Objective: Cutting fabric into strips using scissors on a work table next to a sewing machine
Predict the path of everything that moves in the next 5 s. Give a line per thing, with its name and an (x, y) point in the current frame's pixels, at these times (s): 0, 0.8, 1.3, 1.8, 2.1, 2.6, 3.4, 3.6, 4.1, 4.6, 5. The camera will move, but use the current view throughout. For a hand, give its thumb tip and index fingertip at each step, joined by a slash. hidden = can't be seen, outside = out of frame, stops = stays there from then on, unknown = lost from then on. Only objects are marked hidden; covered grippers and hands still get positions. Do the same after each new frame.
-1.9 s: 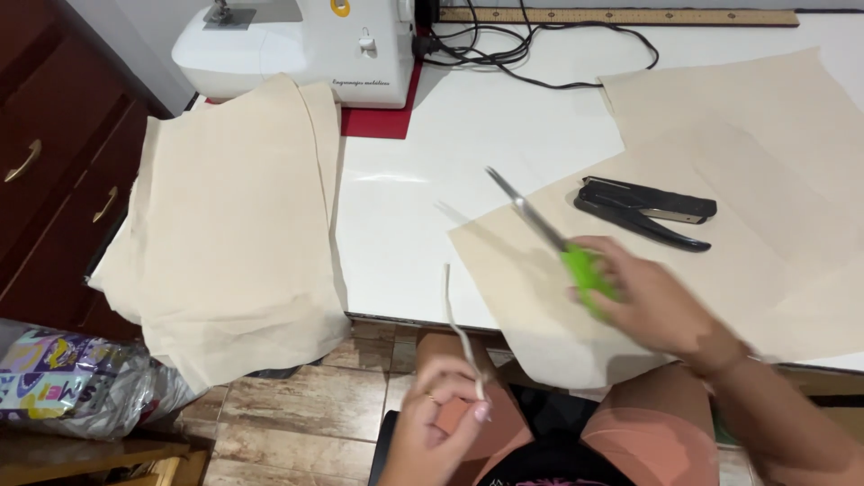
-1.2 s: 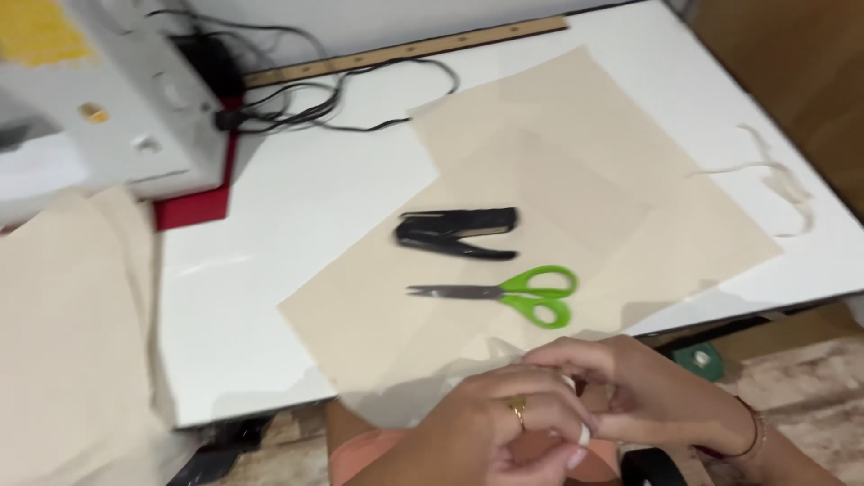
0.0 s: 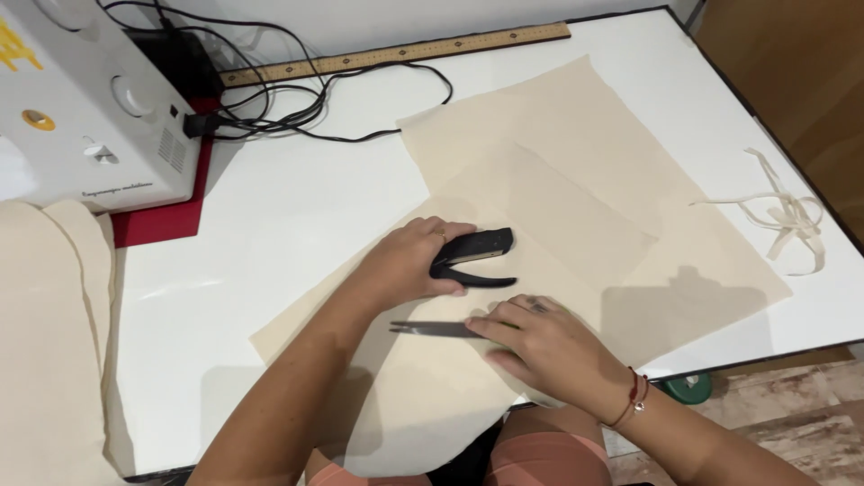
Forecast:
green-handled scissors: (475, 328) (603, 196) (495, 131) (282, 4) (301, 335) (258, 233) (393, 192) (443, 233) (504, 431) outside outside
black stapler: (466, 257) (239, 234) (197, 265) (189, 270) (189, 270) (207, 269) (375, 217) (432, 253) (453, 245) stops
long beige fabric piece: (452, 297) (452, 297) (538, 240) (390, 245) (411, 385) (390, 376) (441, 324) (444, 306) stops
left hand: (461, 293)/(473, 229) (261, 262)/(224, 227) (307, 259)/(278, 213) (664, 395)/(688, 325) outside/(557, 485) outside (384, 406)/(383, 345) outside (638, 464)/(640, 454) unknown
right hand: (491, 353)/(468, 323) (563, 199)/(593, 194) (684, 66)/(692, 59) (222, 63)/(283, 84) (285, 340)/(286, 347) (234, 271)/(200, 244) (357, 251)/(372, 193) (414, 282)/(429, 234) (424, 411)/(421, 415) outside outside

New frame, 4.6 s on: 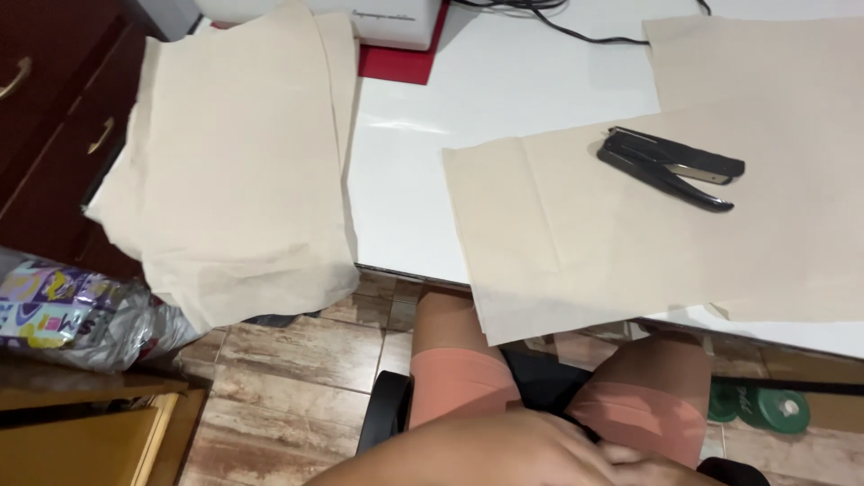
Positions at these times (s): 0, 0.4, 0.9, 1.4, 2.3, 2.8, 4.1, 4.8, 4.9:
green-handled scissors: (608, 434) outside (529, 446) (499, 429) (504, 382) (504, 380) (503, 388) (503, 397) (504, 402)
right hand: (590, 477)/(576, 457) outside/(571, 477) (545, 484)/(511, 451) (508, 458)/(480, 432) (500, 423)/(489, 385) (501, 420)/(492, 383) (495, 425)/(491, 389) (496, 437)/(491, 399) (500, 445)/(491, 405)

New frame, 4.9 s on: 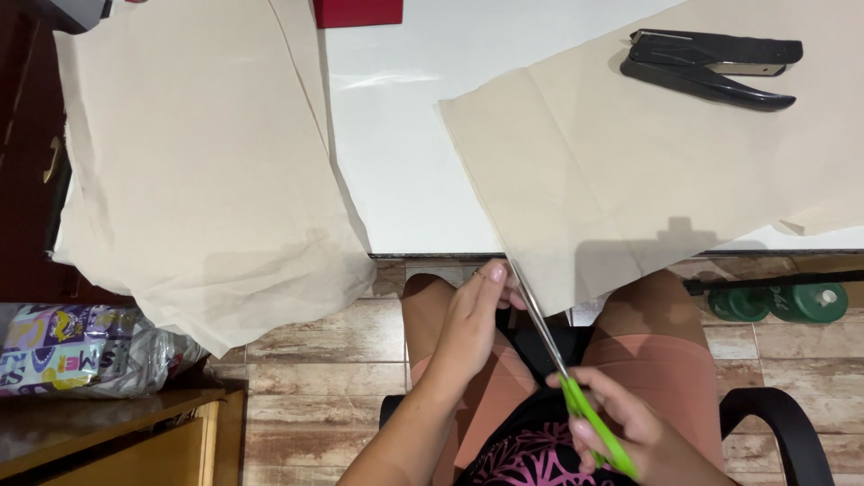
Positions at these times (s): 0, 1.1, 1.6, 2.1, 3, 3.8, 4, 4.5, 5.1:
green-handled scissors: (567, 378) (554, 331) (552, 329) (551, 328) (529, 282) (519, 244) (517, 244) (514, 228) (499, 204)
thin beige fabric strip: hidden (524, 287) (523, 282) (518, 276) (512, 266) (511, 261) (510, 262) (504, 259) (500, 254)
left hand: (500, 266)/(525, 285) (529, 301)/(530, 311) (529, 305)/(529, 314) (528, 308)/(525, 318) (525, 313)/(523, 323) (526, 310)/(523, 321) (524, 312)/(517, 327) stops
right hand: (574, 424)/(552, 382) (566, 372)/(534, 337) (559, 372)/(536, 339) (554, 372)/(537, 337) (526, 321)/(515, 317) (517, 272)/(498, 274) (514, 273)/(501, 283) (505, 254)/(487, 258) (494, 228)/(476, 241)

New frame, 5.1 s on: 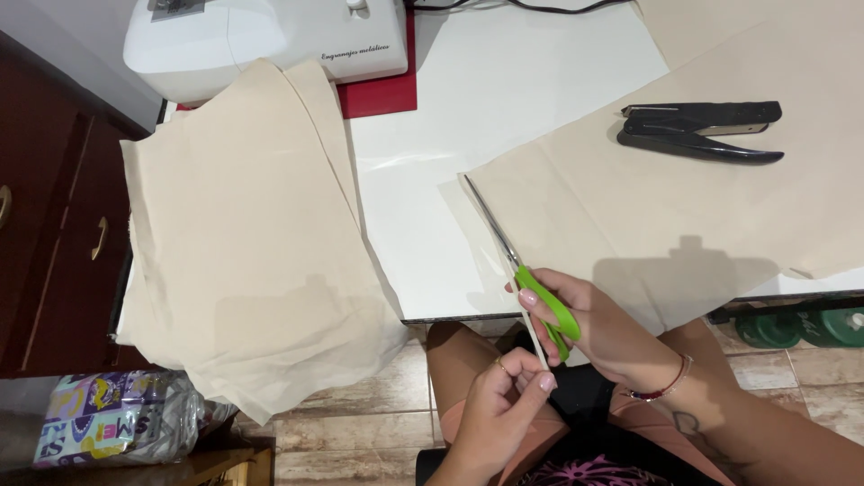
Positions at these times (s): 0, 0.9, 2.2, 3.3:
green-handled scissors: (521, 270) (496, 236) (651, 325) outside
thin beige fabric strip: (525, 313) (519, 318) (618, 337) hidden
left hand: (551, 375)/(545, 386) (546, 379)/(541, 390) (642, 390)/(636, 397) (592, 227)/(583, 212)
right hand: (519, 295)/(501, 304) (489, 247)/(481, 263) (658, 397)/(615, 321) outside

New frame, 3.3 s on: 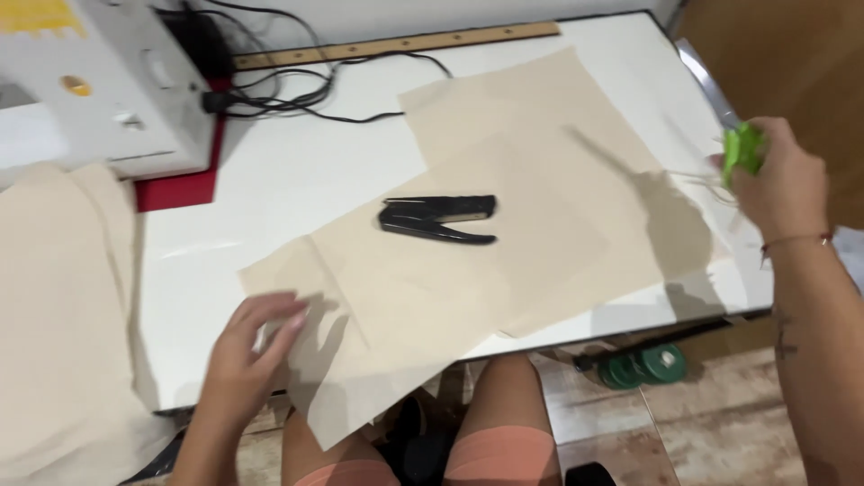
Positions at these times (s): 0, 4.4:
green-handled scissors: (730, 128) (664, 188)
black stapler: (436, 217) (656, 214)
wide beige fabric piece: (567, 155) (466, 295)
left hand: (299, 318)/(305, 303) (365, 383)/(381, 378)
right hand: (708, 161)/(744, 130) (636, 240)/(665, 166)

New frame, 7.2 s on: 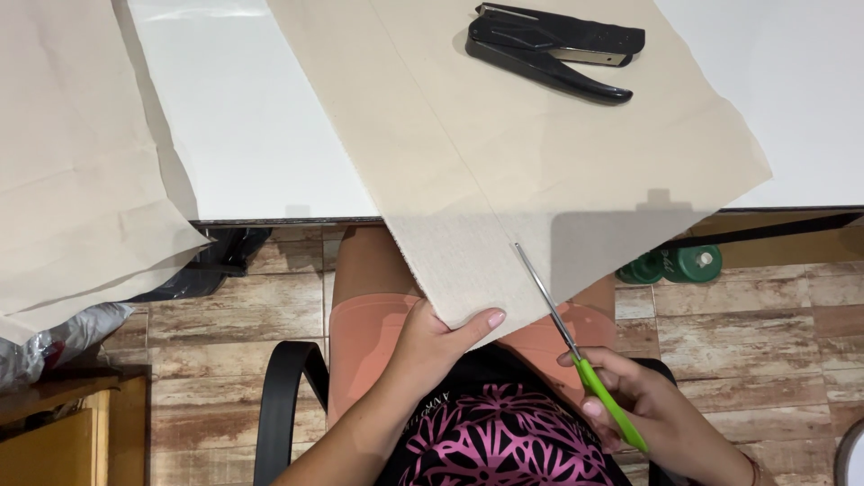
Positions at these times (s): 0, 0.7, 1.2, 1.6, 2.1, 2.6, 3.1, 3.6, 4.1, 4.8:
green-handled scissors: (579, 359) (574, 346) (559, 316) (561, 321) (546, 281) (544, 279) (590, 294) (560, 271) (557, 276) (527, 252)
left hand: (499, 316)/(498, 291) (502, 316)/(501, 294) (503, 322)/(505, 298) (505, 325)/(505, 304) (510, 335)/(511, 306) (514, 340)/(513, 306) (469, 263)/(428, 297) (483, 289)/(485, 282) (481, 296)/(484, 291) (478, 304)/(481, 295)
right hand: (583, 401)/(559, 363) (576, 392)/(555, 352) (563, 362)/(545, 318) (560, 366)/(541, 327) (547, 323)/(524, 295) (542, 322)/(521, 300) (602, 334)/(566, 293) (571, 301)/(539, 270) (561, 310)/(528, 292) (536, 287)/(511, 270)

